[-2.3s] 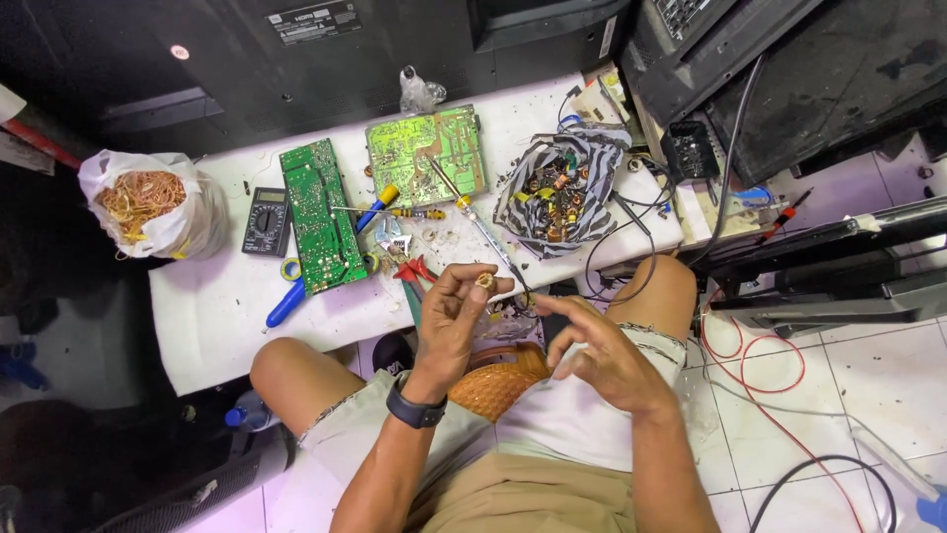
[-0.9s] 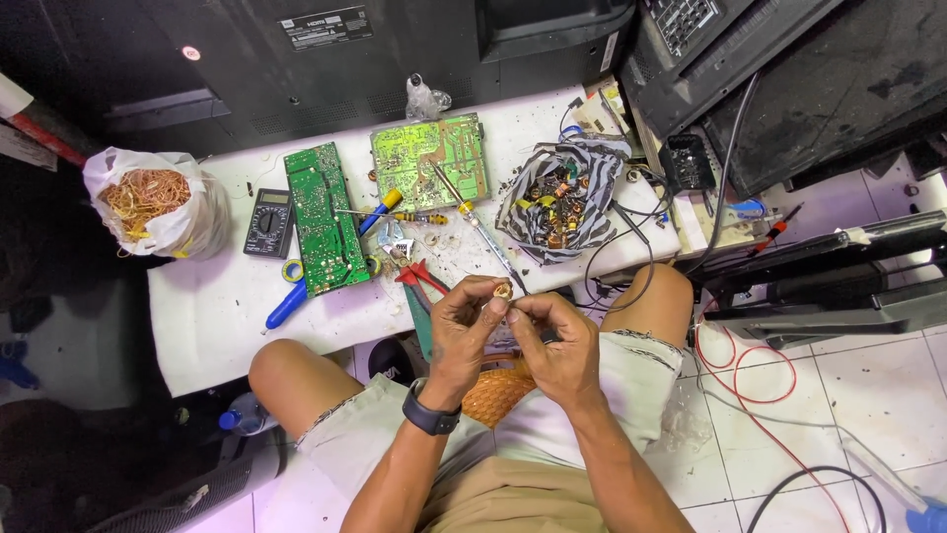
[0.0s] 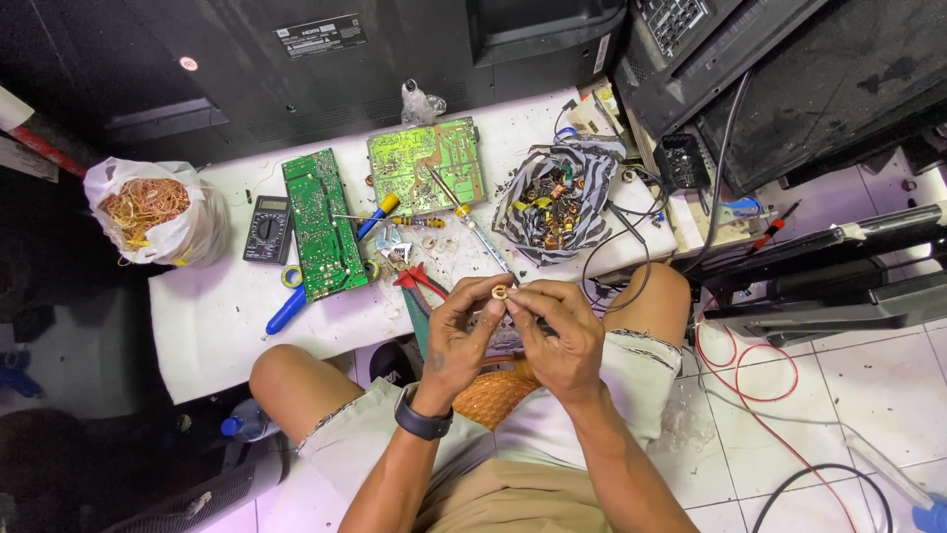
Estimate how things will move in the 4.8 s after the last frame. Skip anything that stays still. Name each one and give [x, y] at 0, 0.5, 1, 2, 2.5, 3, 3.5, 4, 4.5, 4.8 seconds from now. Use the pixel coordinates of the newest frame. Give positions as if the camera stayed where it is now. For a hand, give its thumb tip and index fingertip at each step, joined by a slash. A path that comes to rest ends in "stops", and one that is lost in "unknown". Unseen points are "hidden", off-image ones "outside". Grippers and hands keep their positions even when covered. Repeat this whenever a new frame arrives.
small copper-wound toroid coil: [499, 292] [505, 305] [498, 303] [438, 270] [478, 282] [477, 286] [489, 291] [492, 296] [489, 289] [446, 259]
left hand: [504, 299]/[508, 276] [509, 315]/[509, 292] [502, 313]/[507, 292] [431, 273]/[451, 260] [470, 284]/[488, 268] [475, 291]/[489, 270] [489, 297]/[498, 276] [498, 303]/[498, 279] [497, 299]/[495, 276] [449, 267]/[450, 248]
right hand: [511, 302]/[509, 293] [521, 329]/[528, 326] [506, 324]/[535, 342] [561, 358]/[526, 398] [497, 319]/[498, 287] [493, 314]/[493, 306] [495, 306]/[491, 301] [499, 312]/[508, 285] [511, 311]/[503, 312] [513, 396]/[540, 389]

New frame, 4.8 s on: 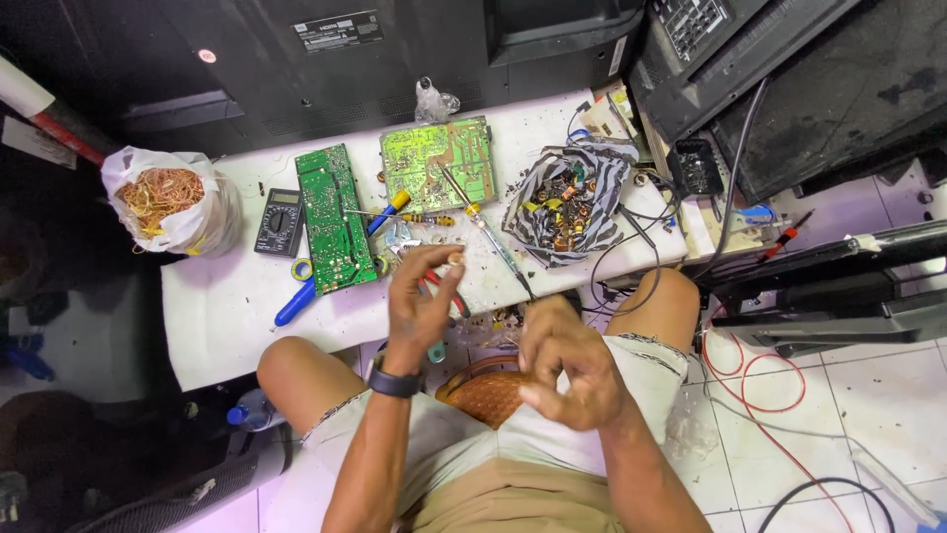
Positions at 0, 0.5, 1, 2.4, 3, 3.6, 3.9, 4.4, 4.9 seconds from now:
small copper-wound toroid coil: [456, 258] [410, 251] [476, 279] [500, 292] [502, 304] [471, 280] [465, 277] [457, 269] [466, 288]
left hand: [458, 266]/[459, 247] [409, 256]/[417, 243] [483, 288]/[487, 267] [509, 303]/[503, 275] [507, 313]/[508, 292] [475, 289]/[477, 272] [468, 284]/[473, 269] [459, 276]/[464, 261] [468, 293]/[472, 272]
right hand: [521, 396]/[548, 390] [569, 348]/[545, 342] [514, 344]/[526, 326] [515, 302]/[508, 288] [524, 354]/[531, 353] [534, 401]/[535, 399] [547, 433]/[536, 435] [529, 516]/[547, 496] [504, 342]/[503, 309]

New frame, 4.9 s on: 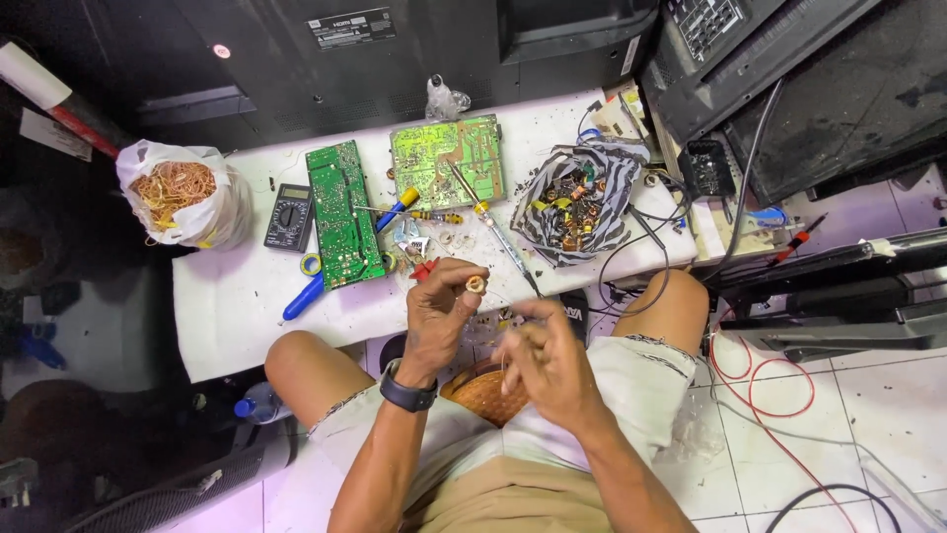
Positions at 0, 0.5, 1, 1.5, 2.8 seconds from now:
small copper-wound toroid coil: [475, 284] [486, 294] [493, 291] [482, 291] [409, 284]
left hand: [477, 289]/[482, 269] [488, 301]/[497, 278] [494, 295]/[502, 276] [491, 299]/[487, 276] [416, 287]/[417, 272]
right hand: [511, 339]/[511, 307] [504, 310]/[502, 313] [496, 304]/[491, 309] [496, 296]/[497, 286] [441, 300]/[448, 287]

